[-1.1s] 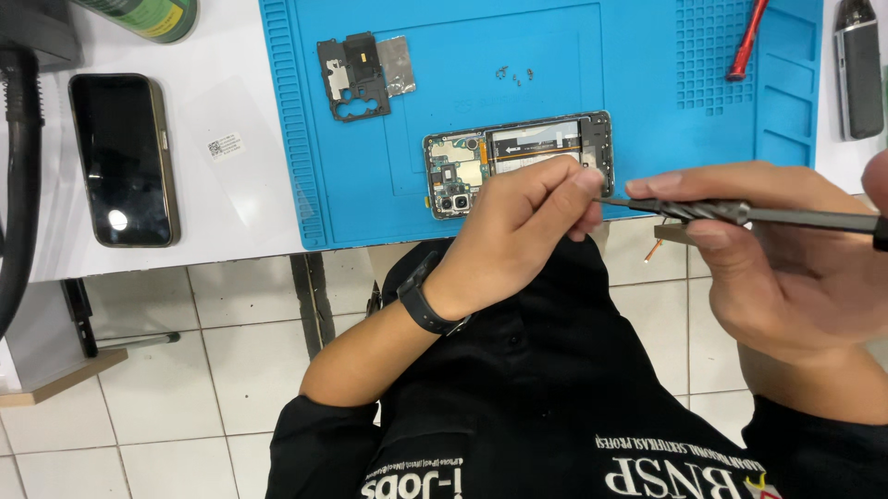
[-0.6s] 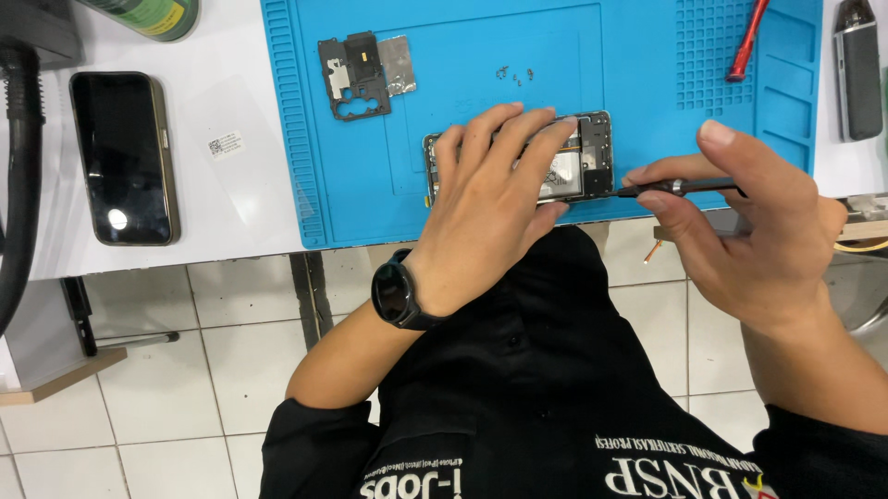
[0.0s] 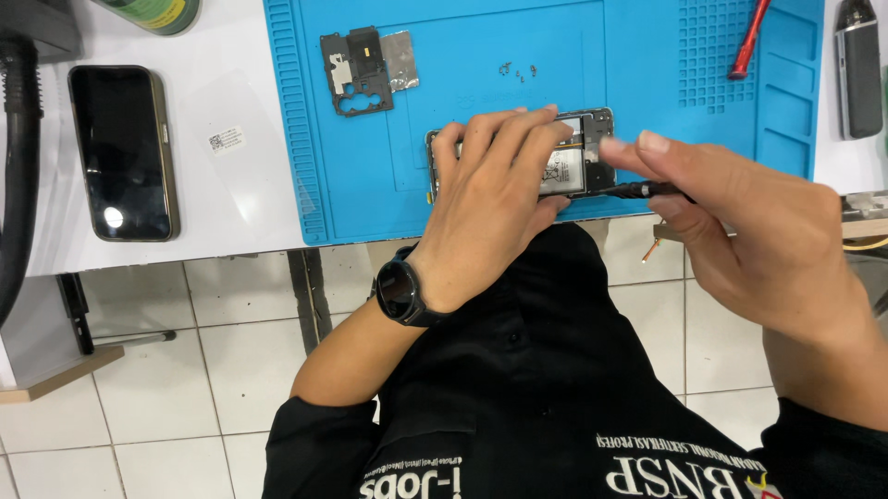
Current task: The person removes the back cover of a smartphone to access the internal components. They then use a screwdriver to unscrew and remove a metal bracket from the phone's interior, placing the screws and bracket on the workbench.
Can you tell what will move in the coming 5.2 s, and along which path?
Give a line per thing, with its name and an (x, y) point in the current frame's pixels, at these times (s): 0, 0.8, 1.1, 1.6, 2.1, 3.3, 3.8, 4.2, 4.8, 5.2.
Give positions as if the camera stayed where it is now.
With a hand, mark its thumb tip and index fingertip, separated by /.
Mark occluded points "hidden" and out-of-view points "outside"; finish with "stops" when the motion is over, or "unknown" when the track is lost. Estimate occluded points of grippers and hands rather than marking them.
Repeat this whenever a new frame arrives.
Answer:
black precision screwdriver: (652, 190) (719, 216) (714, 257) (718, 202) (675, 201) (601, 236) (608, 230) (609, 245) (531, 252) (455, 251)
left hand: (556, 200)/(563, 134) (489, 60)/(500, 92) (506, 47)/(514, 95) (528, 84)/(501, 109) (450, 160)/(455, 163) (442, 166)/(447, 169) (453, 170)/(444, 177) (459, 175)/(445, 178) (451, 175)/(445, 175) (448, 178)/(438, 181)
right hand: (658, 188)/(652, 144) (645, 166)/(663, 127) (660, 163)/(649, 119) (645, 186)/(656, 122) (629, 186)/(647, 140) (648, 180)/(667, 124) (644, 173)/(663, 132) (638, 170)/(677, 122) (585, 210)/(551, 194) (539, 223)/(490, 191)

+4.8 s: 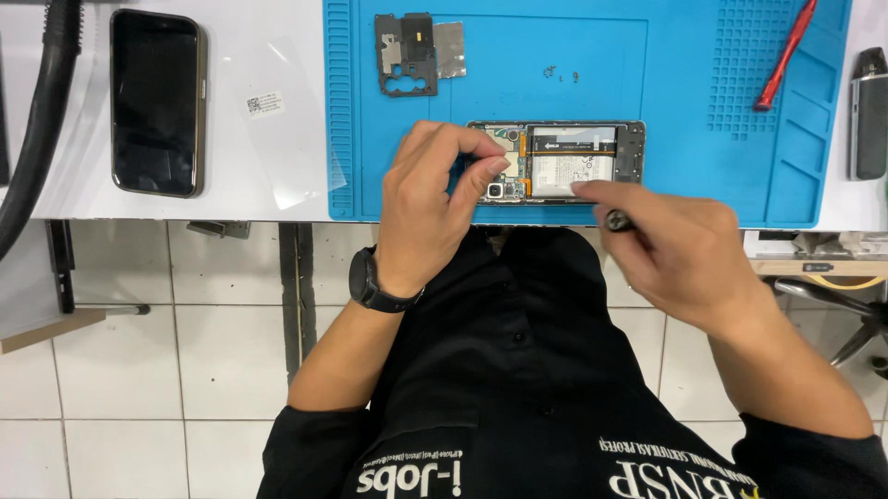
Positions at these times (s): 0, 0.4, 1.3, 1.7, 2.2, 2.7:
black precision screwdriver: (617, 220) (523, 221) (724, 63) (730, 43) (665, 58) (665, 58)
black phone bracket with silver foil flap: (415, 54) (415, 54) (415, 54) (415, 54) (416, 47) (529, 138)
left hand: (501, 159)/(492, 159) (498, 161)/(485, 164) (518, 57)/(515, 67) (490, 59)/(513, 22) (407, 79)/(392, 11) (495, 132)/(503, 115)
right hand: (616, 212)/(587, 192) (566, 222)/(524, 184) (685, 78)/(693, 31) (665, 72)/(674, 30) (683, 70)/(698, 22) (563, 160)/(564, 87)

